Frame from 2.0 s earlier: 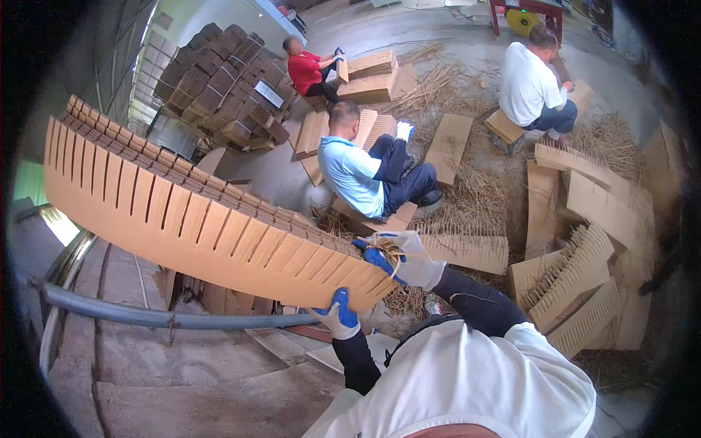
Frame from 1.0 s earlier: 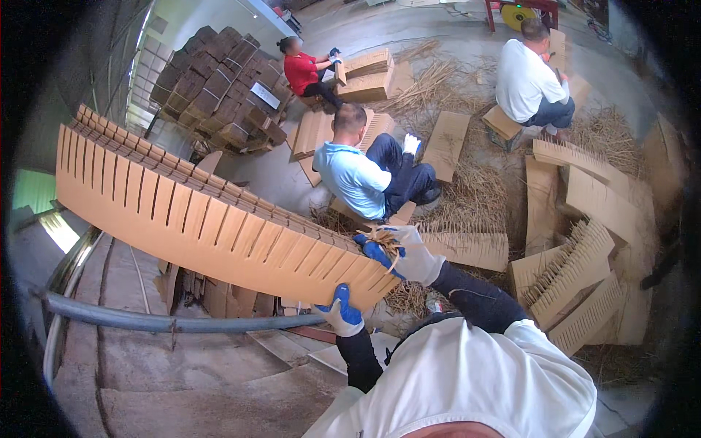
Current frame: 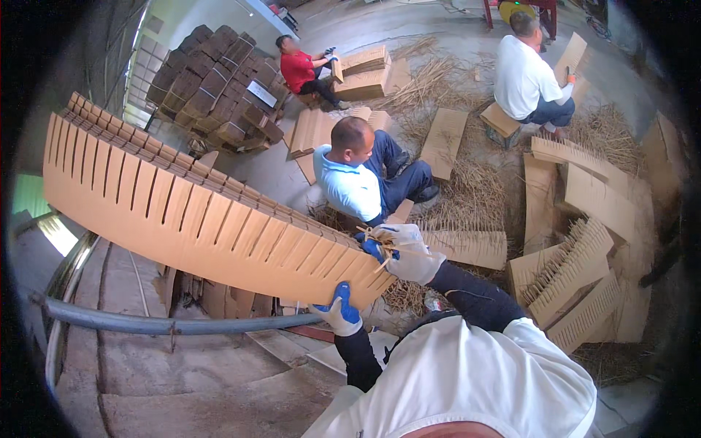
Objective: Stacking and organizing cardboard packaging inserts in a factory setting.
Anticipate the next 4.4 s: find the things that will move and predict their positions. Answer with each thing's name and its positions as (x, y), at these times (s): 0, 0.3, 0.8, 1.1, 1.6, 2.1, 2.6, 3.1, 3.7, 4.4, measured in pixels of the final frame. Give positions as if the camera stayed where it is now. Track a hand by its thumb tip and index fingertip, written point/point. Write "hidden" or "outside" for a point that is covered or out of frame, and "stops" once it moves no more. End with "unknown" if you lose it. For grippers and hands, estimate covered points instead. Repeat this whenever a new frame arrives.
stack of slotted cardboard inserts: (208, 219) (209, 218) (210, 217) (210, 218) (212, 222) (218, 224) (229, 218) (239, 222) (254, 230) (230, 234)
left hand: (340, 284)/(313, 279) (337, 284)/(310, 276) (337, 284)/(315, 275) (340, 283)/(310, 277) (336, 287)/(314, 281) (337, 284)/(316, 275) (336, 281)/(319, 273) (327, 281)/(309, 271) (316, 296)/(318, 268) (316, 273)/(295, 264)
right hand: (380, 252)/(370, 239) (375, 251)/(369, 241) (370, 243)/(369, 237) (375, 250)/(371, 237) (370, 253)/(371, 242) (370, 255)/(372, 244) (371, 242)/(374, 240) (377, 241)/(367, 224) (374, 301)/(353, 267) (439, 202)/(394, 207)

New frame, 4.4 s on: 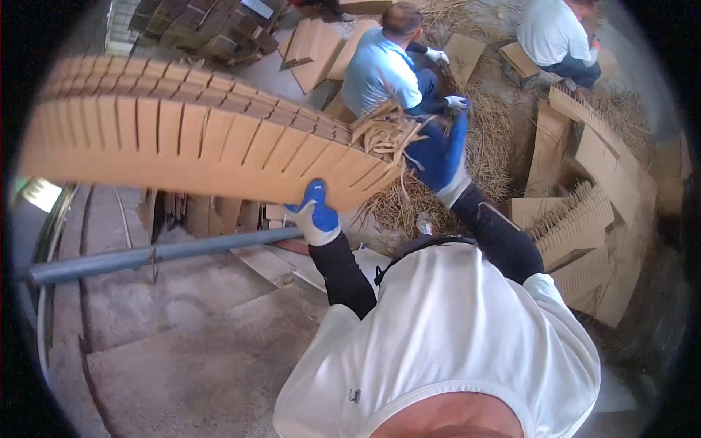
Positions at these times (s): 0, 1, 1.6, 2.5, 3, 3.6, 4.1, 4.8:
stack of slotted cardboard inserts: (208, 137) (189, 185) (185, 185) (188, 170) (186, 167) (191, 160) (199, 156) (216, 128)
left hand: (310, 181)/(285, 170) (321, 200)/(300, 174) (328, 199)/(305, 179) (329, 200)/(303, 185) (325, 199)/(295, 181) (309, 203)/(279, 182) (327, 200)/(291, 180) (324, 200)/(295, 173)
right hand: (463, 114)/(408, 112) (403, 148)/(400, 114) (410, 131)/(387, 121) (389, 147)/(375, 137) (396, 138)/(382, 130) (390, 182)/(373, 121) (382, 141)/(378, 123) (400, 135)/(407, 120)

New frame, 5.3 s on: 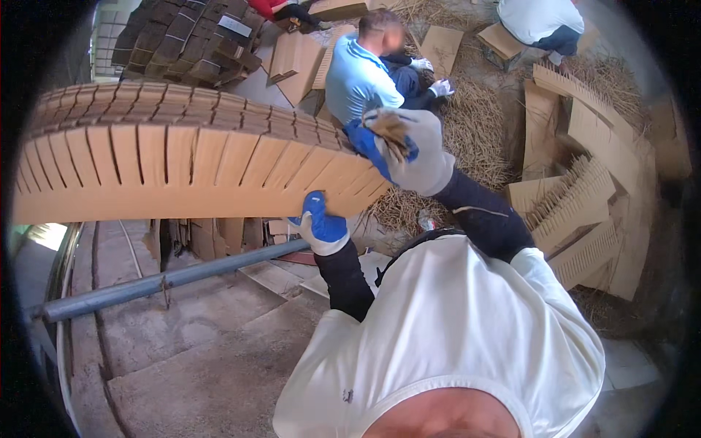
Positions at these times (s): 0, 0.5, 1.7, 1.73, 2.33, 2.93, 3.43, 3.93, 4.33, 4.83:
stack of slotted cardboard inserts: (200, 153) (204, 135) (217, 138) (212, 135) (165, 137) (170, 193) (176, 176) (194, 163) (206, 165) (219, 147)
left hand: (312, 200)/(283, 183) (307, 187)/(288, 174) (320, 197)/(294, 182) (316, 199)/(292, 182) (313, 216)/(283, 194) (303, 222)/(281, 203) (310, 221)/(296, 200) (299, 217)/(289, 200) (297, 213)/(275, 197) (308, 199)/(281, 188)
right hand: (363, 140)/(367, 127) (363, 126)/(363, 115) (375, 126)/(370, 112) (376, 132)/(368, 116) (361, 203)/(388, 156) (340, 227)/(363, 218) (349, 237)/(375, 232) (359, 192)/(371, 196) (388, 126)/(387, 113) (349, 188)/(351, 161)

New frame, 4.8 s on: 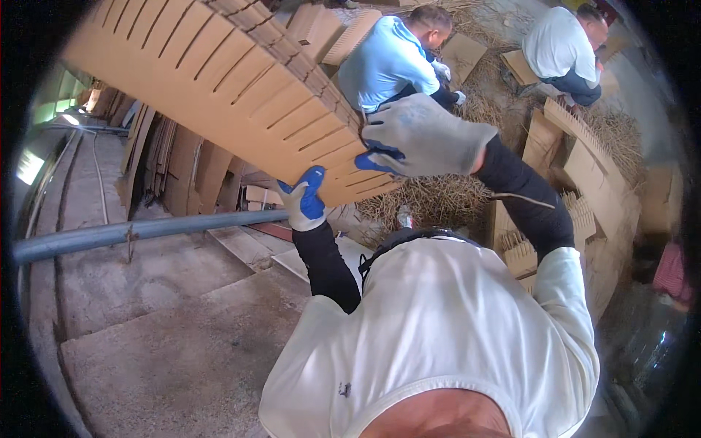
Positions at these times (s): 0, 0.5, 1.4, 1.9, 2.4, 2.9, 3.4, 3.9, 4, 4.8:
stack of slotted cardboard inserts: (235, 88) (249, 95) (266, 91) (270, 101) (258, 105) (232, 105) (251, 106) (230, 108) (239, 105) (283, 110)
left hand: (317, 168)/(287, 150) (310, 176)/(298, 149) (304, 183)/(292, 150) (294, 187)/(302, 147) (297, 180)/(277, 150) (279, 186)/(254, 158) (290, 193)/(273, 155) (288, 180)/(263, 157) (292, 178)/(268, 154) (314, 183)/(302, 153)
right hand: (374, 165)/(381, 138) (409, 150)/(411, 134) (398, 191)/(413, 169) (397, 202)/(395, 199) (400, 189)/(413, 187) (428, 151)/(424, 125) (389, 196)/(394, 175) (395, 176)/(394, 134) (375, 183)/(381, 144) (408, 163)/(405, 143)

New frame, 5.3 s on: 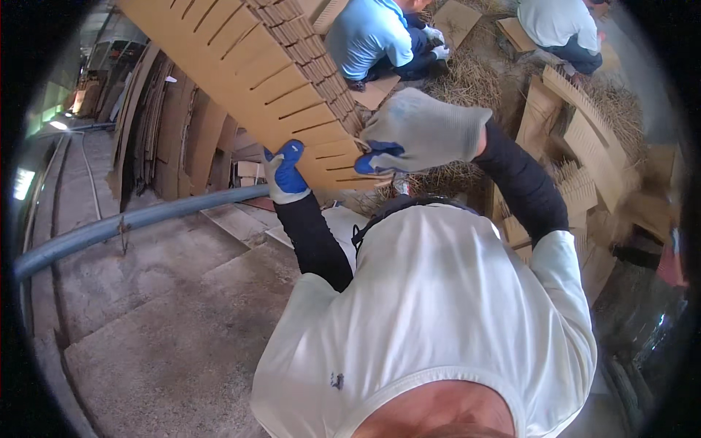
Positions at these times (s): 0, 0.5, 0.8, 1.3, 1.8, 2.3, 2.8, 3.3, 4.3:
stack of slotted cardboard inserts: (257, 68) (250, 68) (271, 64) (235, 81) (260, 66) (271, 77) (250, 82) (210, 90) (202, 54)
left hand: (295, 146)/(279, 114) (282, 145)/(270, 117) (290, 144)/(279, 113) (260, 160)/(263, 123) (284, 141)/(262, 112) (275, 162)/(282, 119) (270, 150)/(260, 117) (240, 149)/(225, 127) (297, 123)/(278, 102)
right hand: (378, 168)/(389, 137) (404, 143)/(395, 105) (394, 178)/(406, 144) (424, 128)/(409, 125) (393, 175)/(405, 135) (403, 199)/(423, 175) (391, 183)/(416, 167) (449, 138)/(453, 133) (343, 133)/(348, 93)

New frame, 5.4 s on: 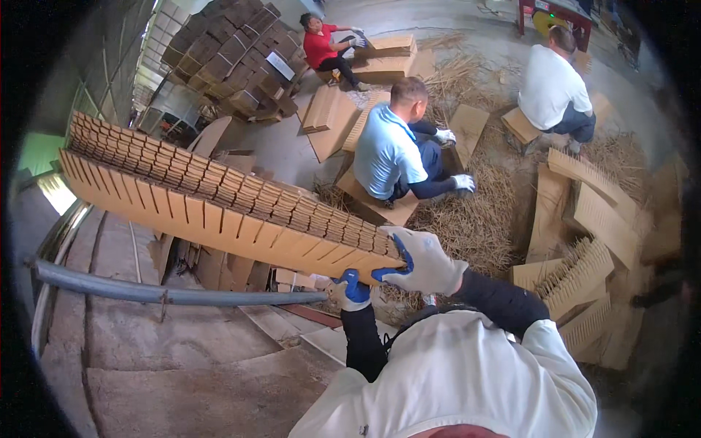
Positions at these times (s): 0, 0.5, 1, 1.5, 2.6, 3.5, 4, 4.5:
stack of slotted cardboard inserts: (230, 214) (259, 192) (290, 248) (387, 242) (408, 308) (427, 305) (428, 305) (433, 300)
left hand: (347, 273)/(332, 253) (369, 264)/(357, 242) (399, 281)/(386, 259) (441, 334)/(437, 294) (475, 325)/(483, 299) (480, 315)/(481, 298) (483, 307)/(480, 290) (484, 306)/(489, 293)
right hand: (382, 279)/(385, 233) (400, 270)/(407, 226) (428, 282)/(430, 243) (480, 277)/(488, 248) (500, 322)/(500, 302) (495, 305)/(497, 292) (493, 320)/(499, 299) (492, 325)/(501, 300)

